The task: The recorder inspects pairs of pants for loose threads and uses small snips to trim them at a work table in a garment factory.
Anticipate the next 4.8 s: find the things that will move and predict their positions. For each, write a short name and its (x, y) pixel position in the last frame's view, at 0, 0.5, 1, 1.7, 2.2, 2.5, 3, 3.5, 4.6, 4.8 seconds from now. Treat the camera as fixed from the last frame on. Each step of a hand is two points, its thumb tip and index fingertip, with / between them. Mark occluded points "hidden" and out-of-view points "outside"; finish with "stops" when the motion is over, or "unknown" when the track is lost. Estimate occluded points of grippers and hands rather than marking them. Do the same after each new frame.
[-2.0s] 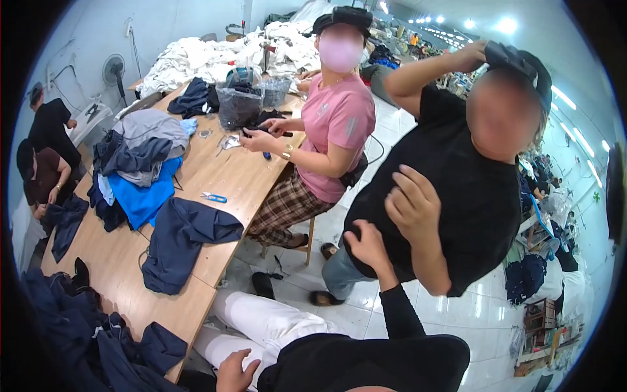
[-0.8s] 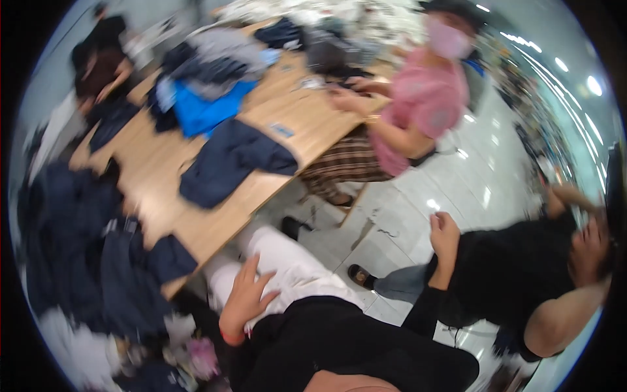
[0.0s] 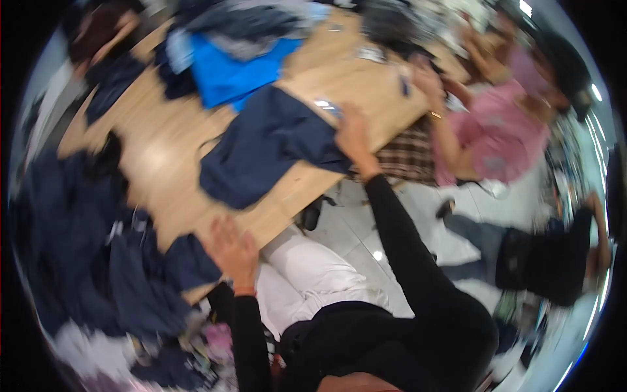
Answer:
blue thread snips: (327, 106) (324, 118) (369, 163) (356, 214) (357, 220) (349, 222) (361, 217) (363, 214) (335, 243) (345, 233)
navy drawstring shorts: (266, 145) (266, 145) (266, 145) (229, 180) (217, 177) (217, 177) (217, 177) (217, 177) (216, 178) (212, 181)
left hand: (245, 233)/(227, 216) (230, 236)/(213, 224) (287, 189)/(280, 167) (281, 219)/(262, 197) (250, 220)/(240, 203) (248, 220)/(240, 204) (249, 220)/(240, 204) (250, 220)/(240, 204) (235, 217)/(231, 212) (227, 221)/(225, 222)
right hand: (345, 122)/(344, 105) (333, 130)/(331, 119) (375, 172)/(368, 165) (361, 226)/(356, 210) (357, 230)/(356, 217) (347, 232)/(346, 218) (354, 226)/(358, 215) (355, 222)/(361, 214) (327, 238)/(324, 245) (340, 232)/(337, 237)

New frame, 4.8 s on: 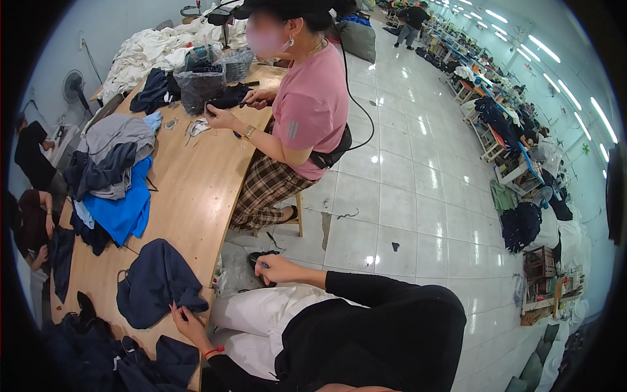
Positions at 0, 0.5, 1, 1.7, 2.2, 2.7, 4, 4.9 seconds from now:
blue thread snips: (265, 267) (258, 264) (268, 243) (191, 222) stops
left hand: (183, 308)/(183, 310) (188, 309)/(181, 305) (183, 306)/(169, 302) (237, 328)/(198, 323) (243, 324)/(201, 321) (239, 333)/(202, 331) (238, 332)/(195, 328) (237, 332)/(194, 328)
right hand: (258, 268)/(260, 274) (250, 269)/(252, 275) (260, 245)/(261, 252) (198, 222)/(193, 213) (195, 225)/(188, 212) (274, 324)/(251, 301) (266, 323)/(242, 307) outside

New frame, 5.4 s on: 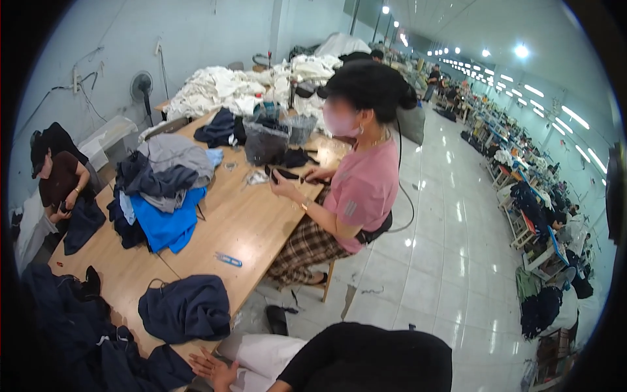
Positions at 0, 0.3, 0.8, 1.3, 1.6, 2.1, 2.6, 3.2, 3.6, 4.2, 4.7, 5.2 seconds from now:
navy drawstring shorts: (186, 309) (186, 309) (186, 309) (186, 309) (186, 309) (186, 309) (186, 309) (186, 309) (186, 309) (179, 314) (216, 319) (186, 326)
left hand: (241, 364)/(199, 349) (238, 365)/(196, 349) (229, 362)/(198, 350) (218, 354)/(201, 347) (232, 355)/(197, 346) (238, 364)/(198, 348) (238, 365)/(199, 349) (239, 363)/(198, 348) (239, 364)/(198, 350) (246, 367)/(201, 352) (176, 350)/(170, 344) (199, 373)/(189, 374)
right hand: outside outside outside outside outside (446, 254)/(450, 263) (444, 196)/(451, 198) (313, 233)/(317, 227) (252, 317)/(245, 291) (213, 314)/(202, 303) (204, 256)/(198, 249) (226, 324)/(213, 295)

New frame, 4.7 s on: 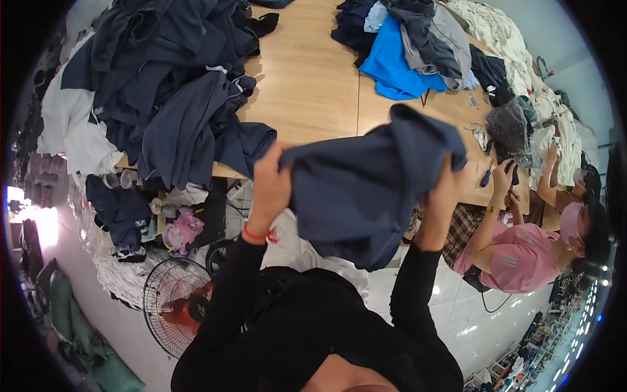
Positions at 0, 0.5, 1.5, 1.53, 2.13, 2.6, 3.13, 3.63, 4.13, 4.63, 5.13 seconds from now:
navy drawstring shorts: (364, 188) (315, 144) (309, 150) (307, 151) (314, 161) (319, 159) (320, 158) (319, 155) (318, 171) (312, 183) (311, 225)
left hand: (292, 158)/(295, 148) (270, 186)/(261, 175) (284, 193)/(279, 179) (283, 193)/(279, 179) (282, 199)/(291, 197) (293, 210)/(302, 179) (289, 211)/(294, 170) (285, 207)/(285, 167) (278, 213)/(277, 187) (253, 195)/(261, 186) (209, 211)/(219, 208)
right hand: (432, 147)/(431, 133) (346, 186)/(368, 158) (358, 191)/(355, 182) (356, 188)/(353, 180) (380, 163)/(384, 143) (327, 199)/(338, 187) (377, 205)/(378, 196) (365, 186)/(374, 174) (362, 181)/(362, 177) (386, 189)/(375, 178) (439, 212)/(436, 193)

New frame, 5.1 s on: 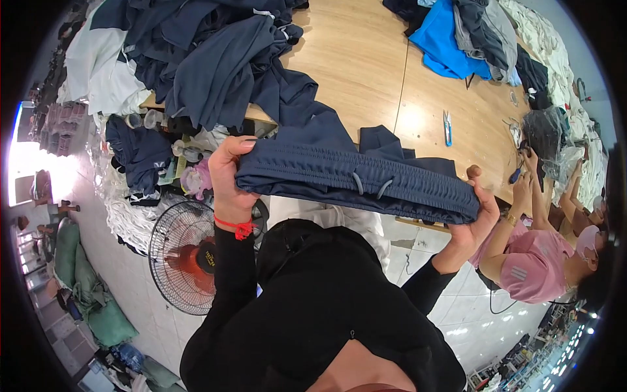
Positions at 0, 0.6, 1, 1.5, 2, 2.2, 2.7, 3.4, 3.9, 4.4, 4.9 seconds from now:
navy drawstring shorts: (355, 169) (365, 169) (359, 161) (348, 160) (351, 181) (358, 185) (419, 80) (355, 103) (362, 104) (361, 104) (359, 109)
left hand: (243, 143)/(255, 140) (238, 129)/(259, 128) (228, 131)/(265, 128) (223, 134)/(265, 130) (239, 151)/(264, 155) (264, 200)/(281, 175) outside (302, 160)/(294, 140) (297, 158)/(294, 142) (298, 157)/(296, 145) (302, 161)/(302, 153)
right hand: (476, 188)/(475, 169) (482, 200)/(480, 192) (480, 195)/(479, 189) (477, 192)/(474, 185) (472, 184)/(468, 178) (481, 212)/(480, 185) (545, 145)/(565, 136) (395, 182)/(410, 163) (399, 181)/(407, 174) (397, 181)/(402, 174) (395, 187)/(394, 177)

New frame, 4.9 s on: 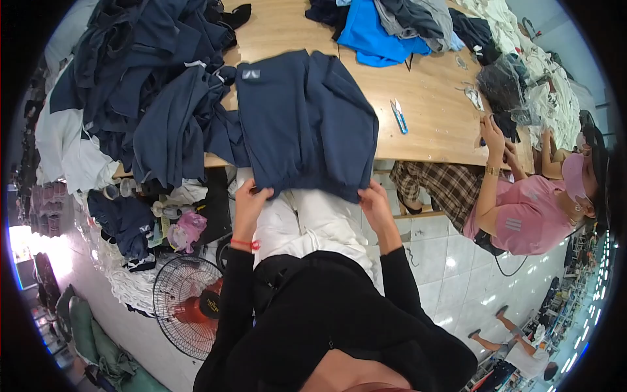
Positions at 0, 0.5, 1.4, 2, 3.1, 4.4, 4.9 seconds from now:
navy drawstring shorts: (307, 125) (297, 166) (301, 166) (284, 167) (286, 181) (288, 170) (295, 188)
left hand: (267, 191)/(266, 183) (246, 190)/(240, 179) (285, 177)/(291, 180) (284, 183)/(289, 181) (233, 189)/(241, 205) (254, 119)/(244, 110) (280, 195)/(273, 190)
right hand: (364, 189)/(360, 180) (334, 157)/(347, 134) (300, 202)/(298, 185) (322, 202)/(328, 202) (390, 173)/(387, 163) (333, 213)/(316, 199) (362, 184)/(358, 181)

